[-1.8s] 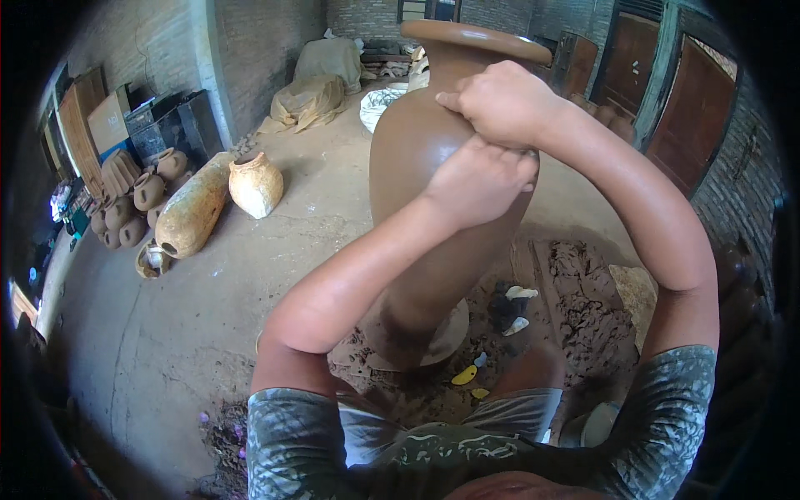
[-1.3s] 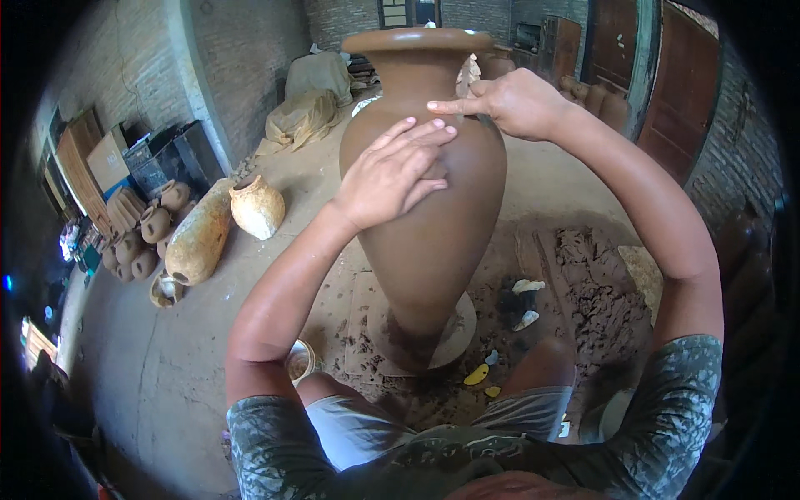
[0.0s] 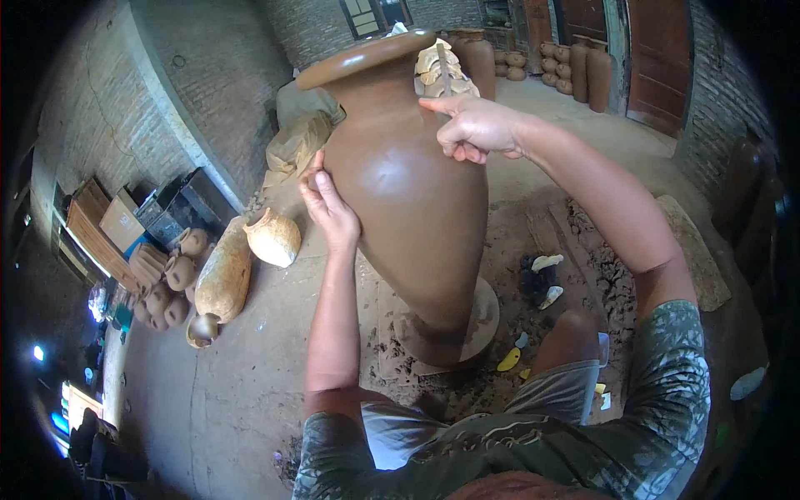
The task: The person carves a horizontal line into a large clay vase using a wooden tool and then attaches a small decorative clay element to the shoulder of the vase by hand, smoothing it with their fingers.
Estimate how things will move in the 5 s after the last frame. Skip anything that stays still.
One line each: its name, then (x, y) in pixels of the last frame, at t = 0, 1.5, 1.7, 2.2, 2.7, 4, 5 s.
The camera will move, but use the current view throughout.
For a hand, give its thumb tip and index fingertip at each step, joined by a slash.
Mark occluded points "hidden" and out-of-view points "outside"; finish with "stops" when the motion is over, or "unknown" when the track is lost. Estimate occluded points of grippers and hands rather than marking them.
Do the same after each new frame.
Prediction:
small lump of clay: (312, 182) (316, 158) (327, 163) (375, 165) (303, 162) (457, 170) hidden
left hand: (318, 173)/(321, 164) (326, 153)/(322, 143) (337, 155)/(336, 148) (388, 160)/(373, 150) (312, 155)/(307, 145) (457, 157)/(467, 177) (502, 176)/(497, 156)
right hand: (451, 147)/(428, 105) (446, 111)/(438, 85) (449, 117)/(433, 98) (432, 134)/(421, 100) (420, 136)/(412, 102) (489, 171)/(483, 156) (397, 119)/(388, 115)

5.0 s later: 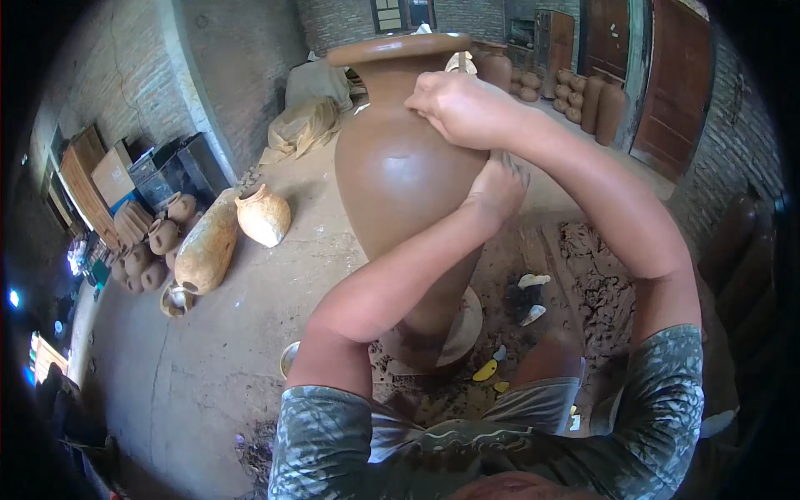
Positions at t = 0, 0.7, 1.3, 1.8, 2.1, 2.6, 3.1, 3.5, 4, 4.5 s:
small lump of clay: hidden hidden (332, 174) (354, 166) (369, 162) (395, 154) (335, 159) (364, 159) (453, 189) (357, 167)
left hand: (513, 189)/(511, 170) (460, 217)/(458, 185) (347, 166)/(344, 151) (336, 105)/(354, 110) (330, 110)/(347, 114) (405, 147)/(397, 129) (345, 154)/(345, 144) (375, 152)/(367, 145) (464, 187)/(455, 171) (364, 163)/(361, 152)
right hand: (429, 114)/(420, 109) (420, 116)/(406, 109) (445, 108)/(412, 104) (503, 103)/(488, 90) (478, 120)/(464, 93) (468, 145)/(447, 106) (470, 144)/(451, 105) (473, 156)/(457, 105) (474, 139)/(466, 105) (462, 127)/(464, 106)

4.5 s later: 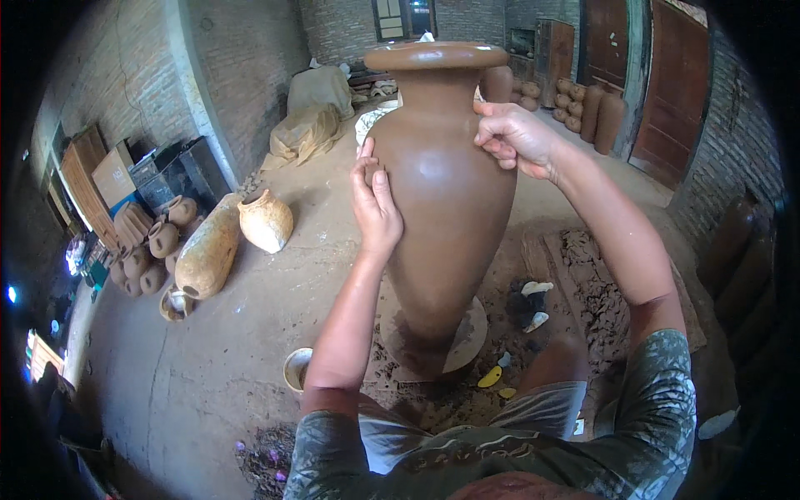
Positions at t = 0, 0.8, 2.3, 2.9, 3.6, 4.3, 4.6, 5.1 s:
large brown clay vase: (440, 204) (443, 196) (441, 202) (436, 205) (426, 214) (407, 212) stops
small lump of clay: (372, 174) (469, 200) (387, 116) hidden hidden hidden hidden hidden
left hand: (380, 170)/(377, 160) (474, 201)/(462, 184) (393, 109)/(388, 107) (435, 130)/(413, 115) (518, 171)/(513, 140) (519, 176)/(517, 146) (514, 175)/(510, 147) (511, 176)/(507, 149)
right hand: (478, 137)/(478, 117) (465, 147)/(457, 115) (552, 161)/(542, 152) (499, 131)/(499, 127) (425, 114)/(420, 113) (411, 116)/(402, 111) (411, 117)/(402, 112) (411, 124)/(401, 116)

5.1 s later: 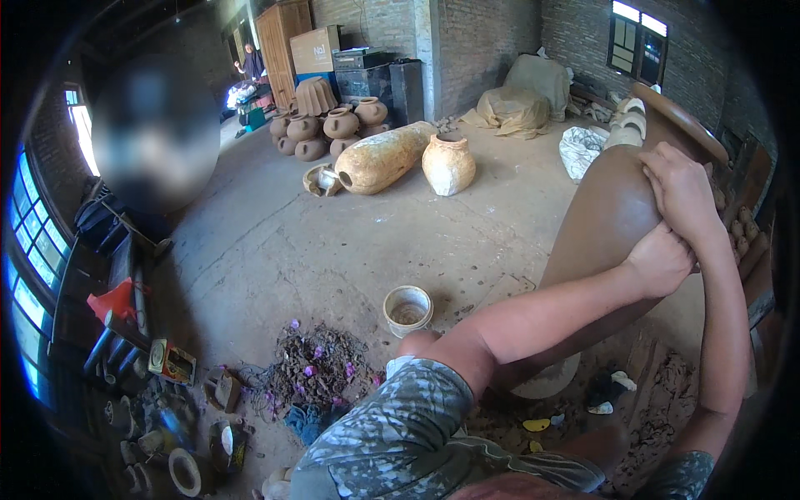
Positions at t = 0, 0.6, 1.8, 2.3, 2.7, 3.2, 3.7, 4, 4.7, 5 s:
large brown clay vase: (602, 237) (601, 236) (605, 238) (620, 247) (626, 244) (633, 248) (640, 249) (640, 252) (625, 248) (633, 252)
small lump of clay: hidden hidden hidden hidden hidden (644, 226) (615, 187) (617, 192) (634, 210) (643, 220)
left hand: (689, 269)/(697, 244) (689, 268)/(699, 246) (689, 268)/(702, 244) (687, 271)/(693, 241) (682, 268)/(684, 239) (649, 241)/(650, 218) (621, 191)/(623, 181) (625, 195)/(626, 183) (606, 132)/(614, 142) (620, 147)/(617, 148)
right hand: (653, 171)/(647, 159) (654, 177)/(648, 165) (656, 181)/(652, 169) (664, 178)/(664, 174) (663, 179)/(641, 158) (683, 197)/(658, 170) (700, 203)/(670, 181) (722, 226)/(714, 202) (700, 197)/(697, 186) (693, 203)/(689, 191)

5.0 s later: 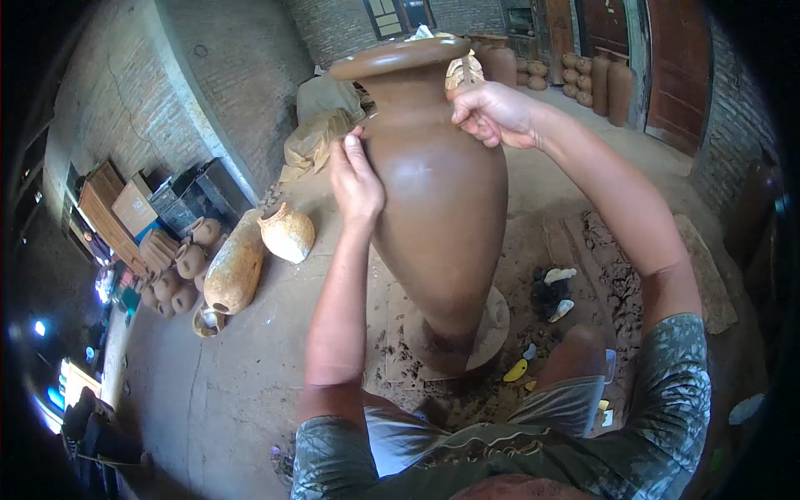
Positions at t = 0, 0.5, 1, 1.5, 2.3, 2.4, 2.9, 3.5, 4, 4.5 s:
large brown clay vase: (438, 204) (420, 214) (424, 206) (419, 214) (431, 206) (431, 207) (417, 218) (434, 209) (422, 219) (421, 216)
small lump of clay: (405, 182) (425, 185) (341, 180) (473, 218) (385, 189) (408, 190) hidden hidden (389, 174) (333, 157)
left hand: (351, 135)/(358, 134) (422, 183)/(419, 164) (341, 173)/(350, 166) (480, 213)/(471, 199) (393, 185)/(388, 171) (411, 188)/(405, 172) (407, 200)/(410, 178) (341, 151)/(353, 146) (397, 173)/(383, 160) (339, 155)/(340, 148)
right hand: (454, 115)/(448, 106) (446, 116)/(455, 106) (447, 124)/(443, 103) (454, 128)/(451, 106) (464, 156)/(465, 114) (463, 161)/(463, 115) (458, 164)/(457, 117) (454, 115)/(467, 113) (439, 120)/(450, 117) (426, 119)/(438, 118)

